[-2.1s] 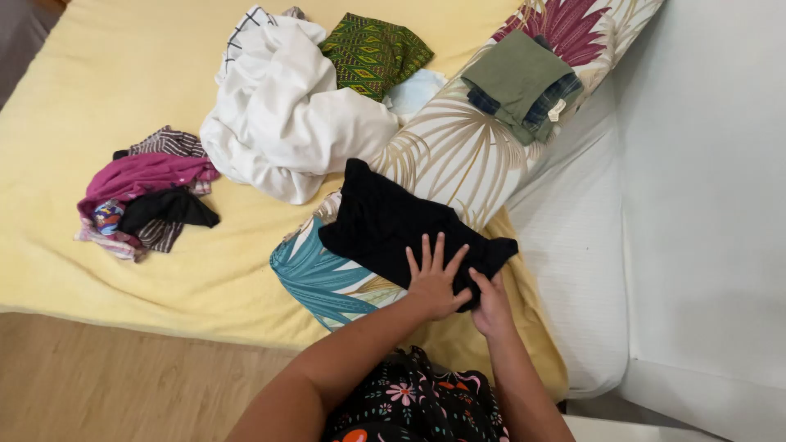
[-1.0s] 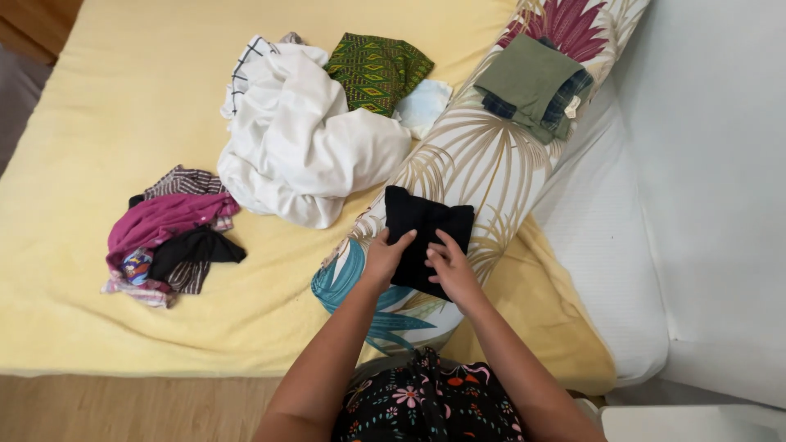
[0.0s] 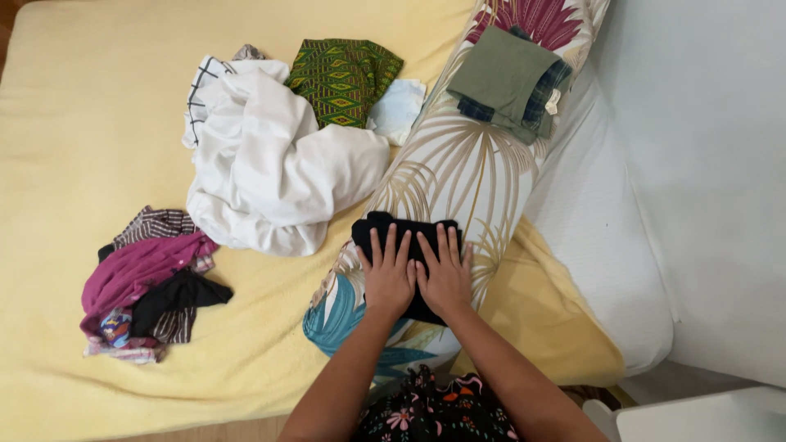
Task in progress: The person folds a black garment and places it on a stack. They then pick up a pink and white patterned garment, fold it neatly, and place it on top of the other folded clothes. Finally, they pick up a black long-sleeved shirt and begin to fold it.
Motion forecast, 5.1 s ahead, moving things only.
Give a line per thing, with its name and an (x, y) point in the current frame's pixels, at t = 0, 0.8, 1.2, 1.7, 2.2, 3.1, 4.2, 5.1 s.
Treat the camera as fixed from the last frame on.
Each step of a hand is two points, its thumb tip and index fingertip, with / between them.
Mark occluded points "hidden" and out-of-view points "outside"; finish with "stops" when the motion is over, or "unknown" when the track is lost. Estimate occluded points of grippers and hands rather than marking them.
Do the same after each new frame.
small black garment with white tag: (409, 264) (407, 267) (408, 260) (408, 244) (390, 253) (405, 261) (477, 228) (489, 98)
left hand: (413, 262)/(407, 231) (416, 263)/(411, 230) (414, 266)/(410, 234) (418, 273)/(398, 242) (362, 255)/(379, 251) (371, 265)/(372, 251) (468, 208)/(466, 200) (464, 58)/(457, 46)
right hand: (418, 263)/(422, 233) (421, 263)/(422, 233) (422, 273)/(428, 243) (416, 277)/(434, 249) (393, 294)/(389, 272) (441, 274)/(454, 267) (527, 221)/(536, 193) (530, 85)/(547, 74)

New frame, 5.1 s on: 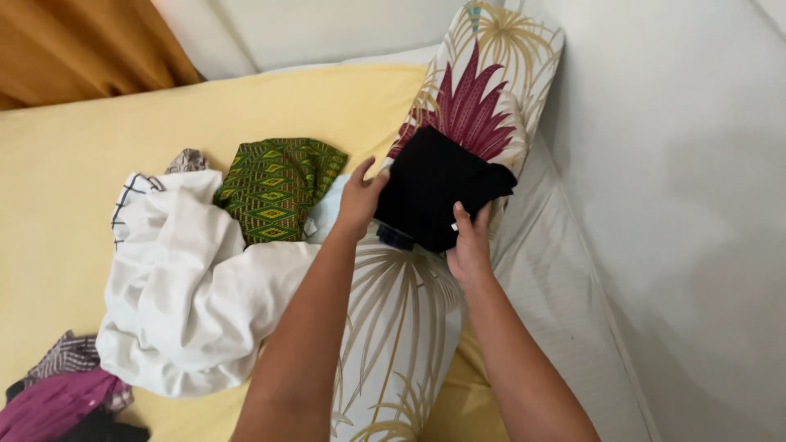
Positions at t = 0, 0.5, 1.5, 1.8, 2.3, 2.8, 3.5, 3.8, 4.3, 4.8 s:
small black garment with white tag: (440, 188) (443, 185) (459, 156) stops
pink shirt with striped sleeves: (55, 405) (55, 405) (55, 405) (55, 405) (55, 405) (55, 405) (55, 405) (55, 405) (55, 405) (90, 407)
left hand: (388, 174)/(383, 156) (382, 225)/(377, 208) (386, 415)/(359, 388) outside/(349, 417) outside outside outside outside outside/(77, 433) (88, 441)/(77, 413)
right hand: (458, 206)/(482, 185) (462, 227)/(490, 212) (433, 383)/(423, 345) (410, 411)/(409, 366) outside outside outside outside outside/(86, 439) outside

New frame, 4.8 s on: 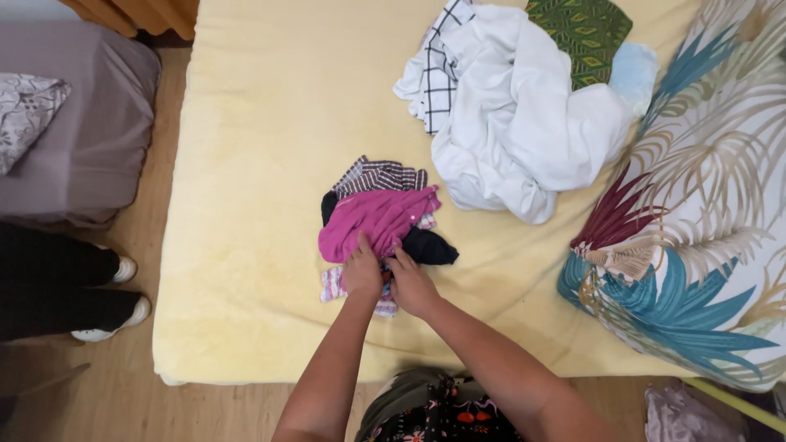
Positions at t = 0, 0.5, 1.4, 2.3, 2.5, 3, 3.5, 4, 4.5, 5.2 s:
pink shirt with striped sleeves: (372, 230) (383, 239) (582, 237) outside (734, 245) (675, 238) (689, 235) (672, 232) (671, 226) (730, 177)
left hand: (374, 257)/(359, 233) (456, 254)/(440, 237) (507, 216)/(515, 205) outside (735, 203)/(731, 149) (687, 284)/(681, 241) (691, 295)/(687, 240) (686, 301)/(671, 235) (672, 270)/(675, 241) (675, 159)/(681, 152)
right hand: (394, 282)/(387, 257) (442, 246)/(437, 234) (714, 263)/(721, 249) outside outside (667, 277)/(688, 245) (689, 304)/(693, 263) (703, 297)/(707, 261) (738, 277)/(739, 248) outside

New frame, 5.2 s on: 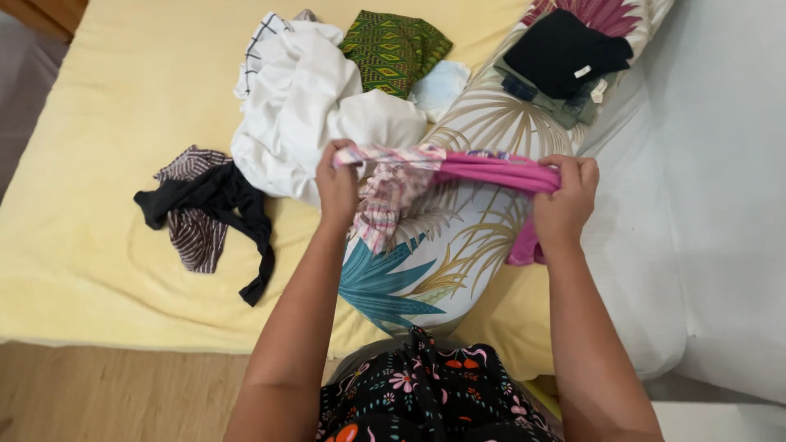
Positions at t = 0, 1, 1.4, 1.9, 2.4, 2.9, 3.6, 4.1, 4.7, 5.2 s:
pink shirt with striped sleeves: (442, 182) (444, 218) (444, 209) (433, 243) (452, 199) (449, 196) (448, 200) (436, 200) (422, 201) (427, 216)
left hand: (348, 155)/(356, 150) (344, 168)/(336, 167) (393, 240)/(397, 193) (361, 173)/(361, 152) (432, 230)/(433, 196) (430, 238)/(432, 199) (404, 251)/(420, 230) (394, 246)/(403, 233) (301, 139)/(303, 132) (369, 241)/(387, 202)
right hand: (543, 187)/(541, 167) (431, 292)/(440, 265) (485, 264)/(492, 233) (510, 284)/(494, 273) (438, 261)/(457, 231) (434, 258)/(453, 230) (428, 283)/(444, 250) (442, 279)/(443, 260) (482, 269)/(480, 257) (417, 298)/(425, 277)

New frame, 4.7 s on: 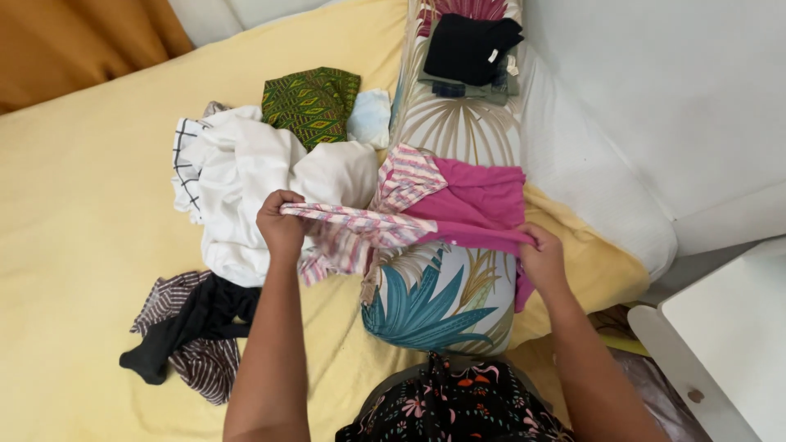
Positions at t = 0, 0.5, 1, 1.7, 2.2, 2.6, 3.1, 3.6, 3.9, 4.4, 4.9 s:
pink shirt with striped sleeves: (436, 211) (441, 223) (439, 241) (441, 252) (431, 259) (423, 227) (427, 230) (426, 232) (427, 237) (432, 236) (441, 235)
left hand: (294, 210)/(295, 203) (400, 273)/(400, 228) (373, 316)/(353, 295) (416, 251)/(401, 229) (372, 197)/(363, 196) (414, 168)/(392, 138) (418, 179)/(401, 152) (442, 235)/(432, 205) (446, 239)/(434, 208) (448, 235)/(436, 206) (453, 232)/(439, 202)
right hand: (518, 244)/(509, 235) (471, 300)/(467, 278) (483, 320)/(473, 296) (441, 238)/(432, 218) (433, 198)/(438, 193) (444, 172)/(451, 143) (447, 191)/(443, 163) (456, 231)/(451, 202) (462, 221)/(462, 191) (497, 171)/(502, 164) (456, 156)/(453, 143)

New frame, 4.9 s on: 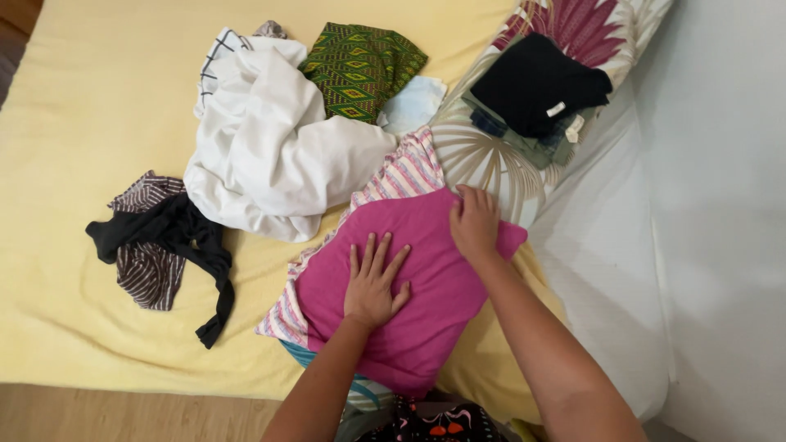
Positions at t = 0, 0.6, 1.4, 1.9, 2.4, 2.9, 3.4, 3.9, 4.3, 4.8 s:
pink shirt with striped sleeves: (395, 277) (392, 273) (395, 258) (392, 251) (390, 260) (393, 275) (399, 267) (396, 272) (391, 266) (393, 249)
left hand: (407, 282)/(408, 245) (397, 281)/(400, 247) (375, 319)/(387, 291) (316, 315)/(328, 308) (284, 284)/(282, 275) (301, 347)/(307, 337) (316, 332)/(307, 325) (282, 298)/(286, 292) (271, 289)/(290, 282) (301, 258)/(308, 249)
right hand: (456, 203)/(460, 188) (442, 199)/(449, 174) (402, 312)/(403, 285) (363, 351)/(370, 331) (416, 379)/(415, 359) (422, 386)/(418, 377) (379, 359)/(391, 342) (419, 392)/(416, 375) (419, 383)/(409, 366) (439, 349)/(438, 328)

